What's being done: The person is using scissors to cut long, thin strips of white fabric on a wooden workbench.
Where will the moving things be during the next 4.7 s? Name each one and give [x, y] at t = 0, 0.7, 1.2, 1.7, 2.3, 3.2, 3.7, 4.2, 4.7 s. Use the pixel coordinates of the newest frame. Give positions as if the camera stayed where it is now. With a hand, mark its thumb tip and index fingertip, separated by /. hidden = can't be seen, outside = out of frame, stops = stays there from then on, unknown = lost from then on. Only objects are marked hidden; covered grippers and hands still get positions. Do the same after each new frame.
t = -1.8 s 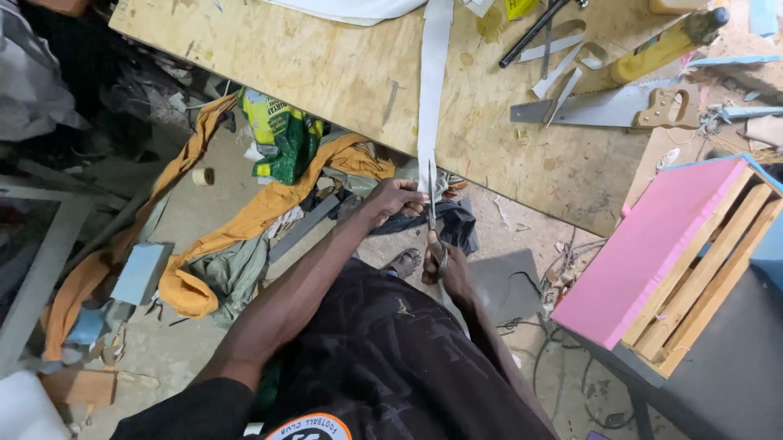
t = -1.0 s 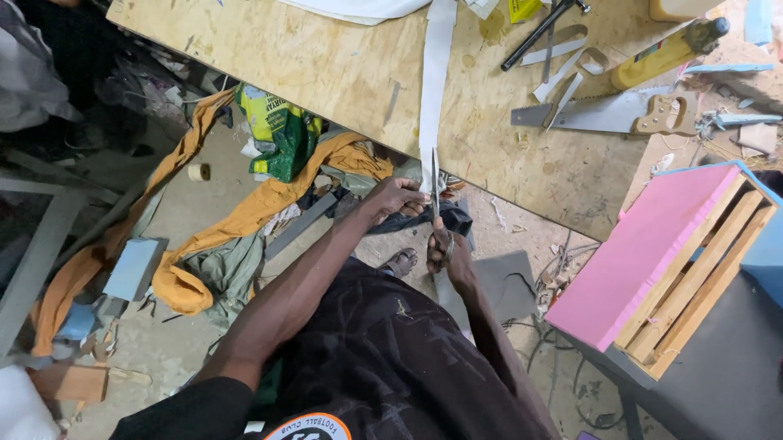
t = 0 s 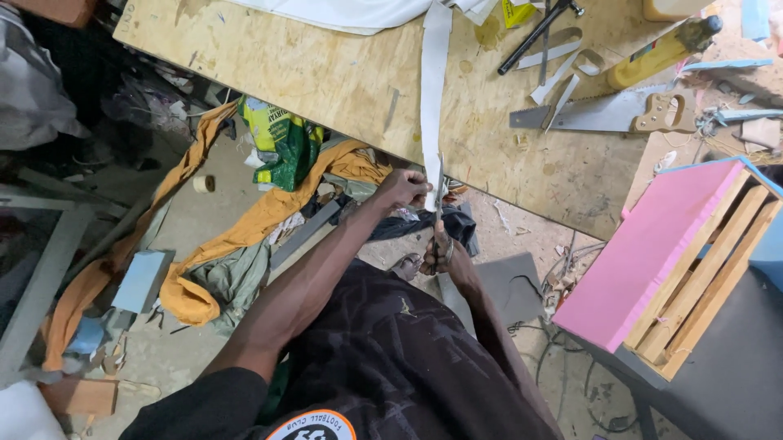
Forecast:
metal scissors: [439, 215] [436, 214] [438, 211] [437, 207] [432, 212] [430, 202] [429, 199] stops
left hand: [431, 188]/[427, 187] [430, 183]/[424, 189] [430, 187]/[424, 190] [429, 190]/[422, 191] [427, 176]/[420, 180] [425, 172]/[421, 178] [425, 172]/[419, 181] [422, 169]/[421, 176] [426, 167]/[420, 169]
right hand: [438, 226]/[427, 249] [436, 232]/[427, 251] [435, 222]/[429, 248] [433, 218]/[424, 242] [428, 223]/[425, 245] [426, 211]/[422, 236] [425, 206]/[424, 232] stops

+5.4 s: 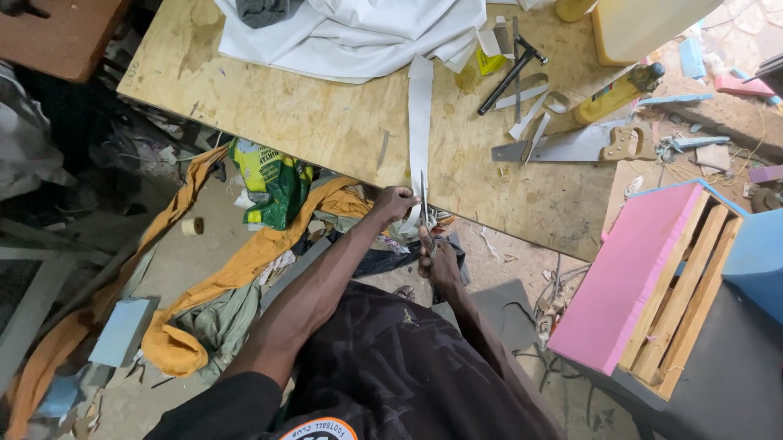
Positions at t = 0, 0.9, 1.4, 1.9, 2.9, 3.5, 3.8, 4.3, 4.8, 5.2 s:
metal scissors: [425, 222] [423, 215] [421, 215] [421, 207] [434, 204] [432, 202] [426, 202] [426, 200] stops
long white fabric strip: [418, 152] [419, 150] [418, 146] [418, 142] [429, 138] [423, 141] stops
left hand: [418, 199]/[412, 203] [416, 201]/[411, 205] [416, 187]/[411, 192] [418, 183]/[416, 187] [428, 181]/[422, 183] [426, 180]/[420, 183] [422, 179]/[419, 182] stops
right hand: [420, 229]/[419, 253] [414, 223]/[417, 248] [413, 225]/[410, 249] [412, 221]/[408, 242] [433, 221]/[419, 235] [426, 214]/[429, 242] [420, 215]/[422, 244] [419, 211]/[413, 236] [418, 214]/[420, 239] [420, 204]/[424, 230]

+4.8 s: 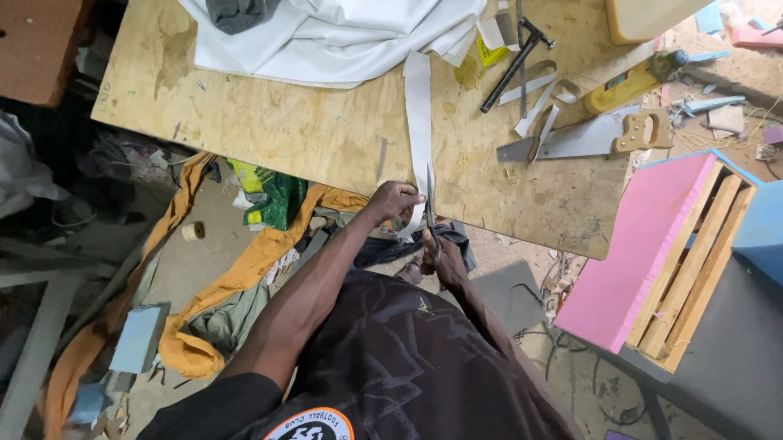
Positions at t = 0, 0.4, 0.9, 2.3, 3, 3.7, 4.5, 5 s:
metal scissors: [431, 216] [430, 211] [430, 210] [430, 200] [436, 203] [429, 197] stops
left hand: [424, 200]/[420, 199] [422, 200]/[418, 199] [429, 184]/[418, 201] [425, 182]/[417, 189] [426, 186]/[418, 193] [423, 185]/[416, 188] [422, 170]/[416, 181] [419, 173]/[411, 182]
right hand: [421, 231]/[424, 255] [422, 222]/[428, 246] [425, 222]/[426, 246] [423, 220]/[430, 248] [425, 215]/[432, 248] [423, 208]/[426, 234] [421, 211]/[424, 235] [423, 206]/[420, 235]

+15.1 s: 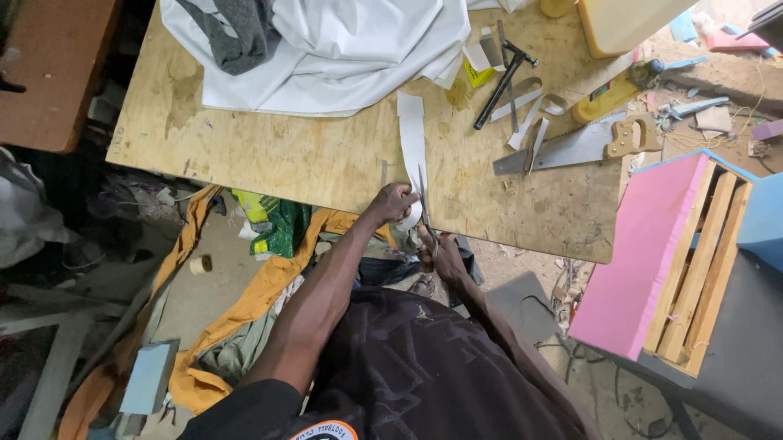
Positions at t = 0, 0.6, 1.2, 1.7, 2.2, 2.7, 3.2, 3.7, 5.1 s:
right hand: [417, 229]/[421, 252] [418, 221]/[422, 246] [418, 223]/[424, 247] [420, 218]/[421, 243] [415, 224]/[421, 246] [421, 219]/[422, 245] [414, 219]/[416, 243] [420, 219]/[427, 243] [435, 219]/[433, 229]

